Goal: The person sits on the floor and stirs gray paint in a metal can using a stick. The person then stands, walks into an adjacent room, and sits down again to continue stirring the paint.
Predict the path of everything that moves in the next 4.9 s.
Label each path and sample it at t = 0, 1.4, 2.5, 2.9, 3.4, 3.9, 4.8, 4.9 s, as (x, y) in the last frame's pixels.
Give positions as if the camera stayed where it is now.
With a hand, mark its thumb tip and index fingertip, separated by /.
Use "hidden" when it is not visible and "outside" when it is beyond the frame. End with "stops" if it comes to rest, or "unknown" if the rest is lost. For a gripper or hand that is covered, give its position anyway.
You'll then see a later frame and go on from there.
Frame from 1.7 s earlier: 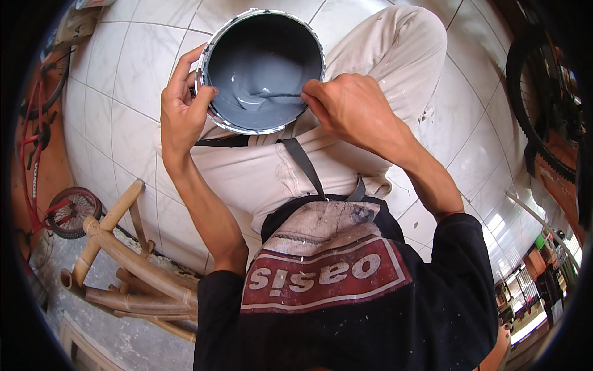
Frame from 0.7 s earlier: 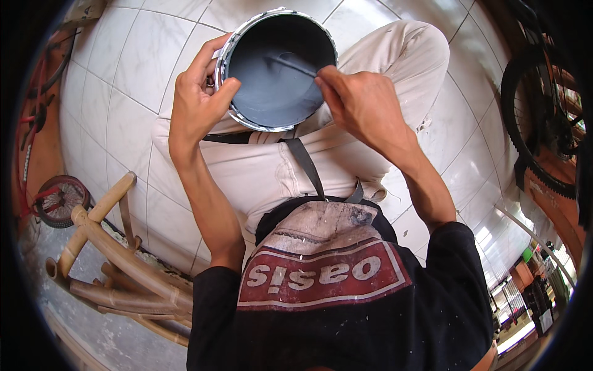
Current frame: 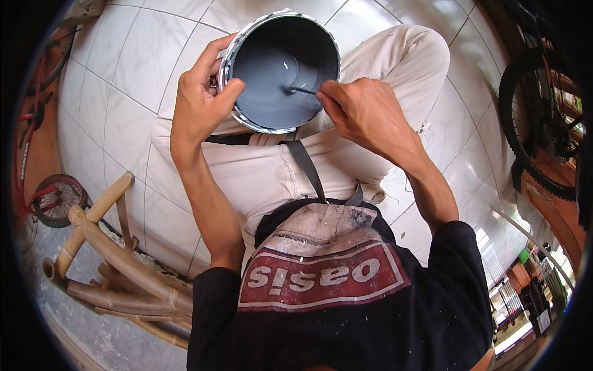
thin stirring stick: (309, 92) (327, 70) (288, 74) (288, 79) (296, 86) (307, 89) (330, 68) (318, 92)
right hand: (328, 87)/(339, 91) (338, 91)/(340, 93) (307, 79)/(316, 82) (305, 92)/(313, 93) (317, 93)/(327, 96) (325, 102)/(335, 105) (345, 89)/(349, 88) (338, 101)/(346, 103)

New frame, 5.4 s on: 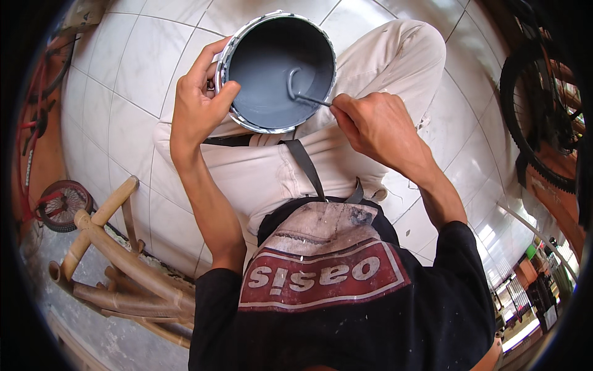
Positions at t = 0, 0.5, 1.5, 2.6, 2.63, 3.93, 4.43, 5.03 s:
thin stirring stick: (319, 102) (319, 99) (321, 67) (318, 66) (319, 72) (316, 61) (284, 67) (301, 101)
right hand: (343, 105)/(349, 107) (344, 98)/(352, 102) (339, 81)/(343, 82) (335, 82)/(343, 87) (337, 81)/(345, 85) (335, 72)/(339, 73) (313, 73)/(319, 73) (319, 103)/(324, 102)

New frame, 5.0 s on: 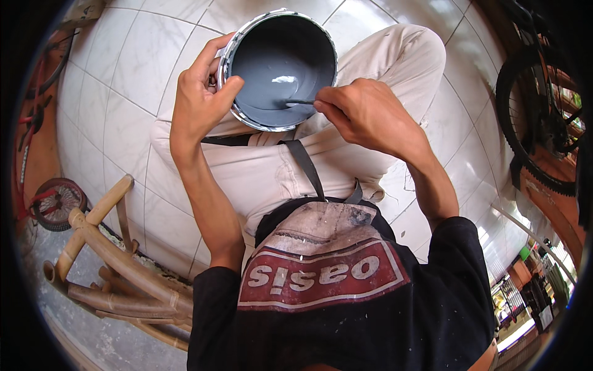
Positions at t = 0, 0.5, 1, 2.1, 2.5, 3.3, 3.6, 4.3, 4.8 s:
thin stirring stick: (305, 102) (316, 50) (318, 92) (329, 71) (324, 79) (309, 85) (315, 73) (306, 89) (317, 81)
right hand: (322, 104)/(327, 104) (335, 63)/(345, 74) (328, 92)/(339, 94) (342, 88)/(345, 89) (347, 90)/(348, 92) (330, 84)/(336, 86) (344, 80)/(347, 83) (332, 93)/(342, 102) (340, 85)/(344, 87)

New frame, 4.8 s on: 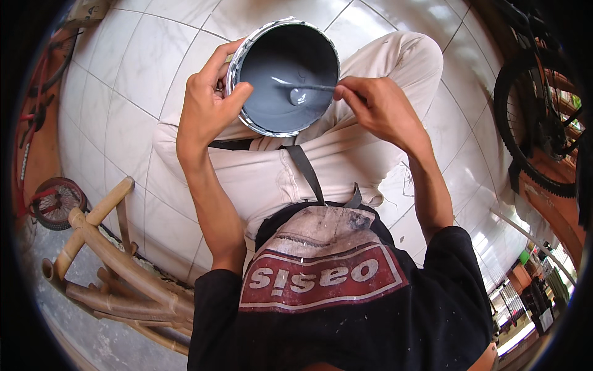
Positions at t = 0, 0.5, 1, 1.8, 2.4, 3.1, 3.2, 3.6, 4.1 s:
thin stirring stick: (318, 87) (314, 72) (324, 63) (333, 74) (310, 57) (318, 77) (329, 81) (325, 76) (331, 70)
right hand: (340, 91)/(344, 94) (338, 78)/(341, 82) (343, 77)/(345, 79) (352, 84)/(356, 84) (328, 60)/(332, 63) (342, 84)/(345, 87) (341, 91)/(345, 91) (344, 90)/(351, 93) (352, 79)/(357, 82)

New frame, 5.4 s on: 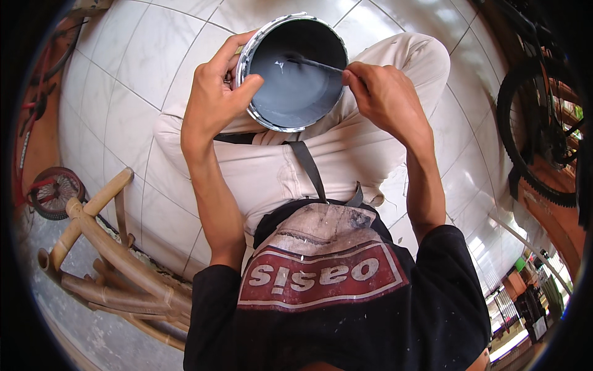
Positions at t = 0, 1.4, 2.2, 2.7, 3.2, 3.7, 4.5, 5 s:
open can of gray paint: (293, 73) (291, 73) (290, 72) (288, 73) (284, 72) stops
thin stirring stick: (328, 67) (309, 72) (291, 89) (296, 84) (299, 67) (301, 65) (276, 82) (275, 78)
left hand: (252, 78)/(256, 37) (247, 77)/(252, 38) (247, 77)/(253, 39) (243, 78)/(248, 37) (239, 78)/(244, 38) (237, 78)/(241, 38) (237, 79)/(242, 38) (232, 78)/(234, 40)
right hand: (345, 74)/(351, 81) (329, 85)/(333, 86) (310, 94)/(313, 95) (314, 92)/(320, 91) (308, 85)/(315, 88) (313, 75)/(321, 80) (293, 94)/(302, 95) (298, 78)/(307, 81)

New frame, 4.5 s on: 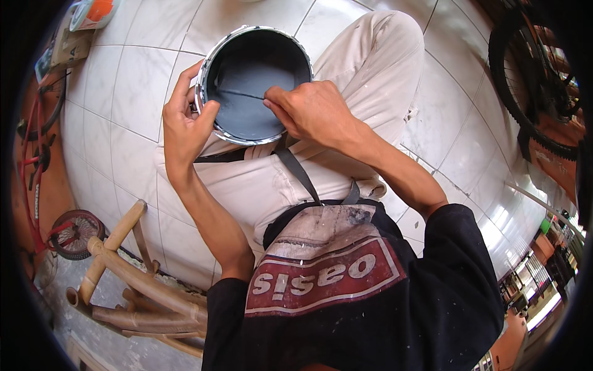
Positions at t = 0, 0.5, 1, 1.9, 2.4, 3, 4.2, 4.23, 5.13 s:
thin stirring stick: (249, 96) (247, 92) (259, 69) (263, 68) (254, 94) (271, 89) (297, 82) (297, 81) (282, 47)
left hand: (211, 102)/(207, 63) (206, 102)/(201, 66) (207, 101)/(203, 62) (208, 101)/(202, 62) (204, 103)/(200, 67) (210, 101)/(206, 64) (211, 99)/(208, 67) (210, 98)/(206, 66) (207, 86)/(202, 56)
right hand: (268, 104)/(278, 102) (269, 87)/(280, 87) (266, 90)/(278, 90) (273, 80)/(283, 81) (273, 98)/(287, 103) (286, 90)/(300, 94) (332, 77)/(341, 85) (332, 74)/(342, 82) (341, 29)/(350, 29)

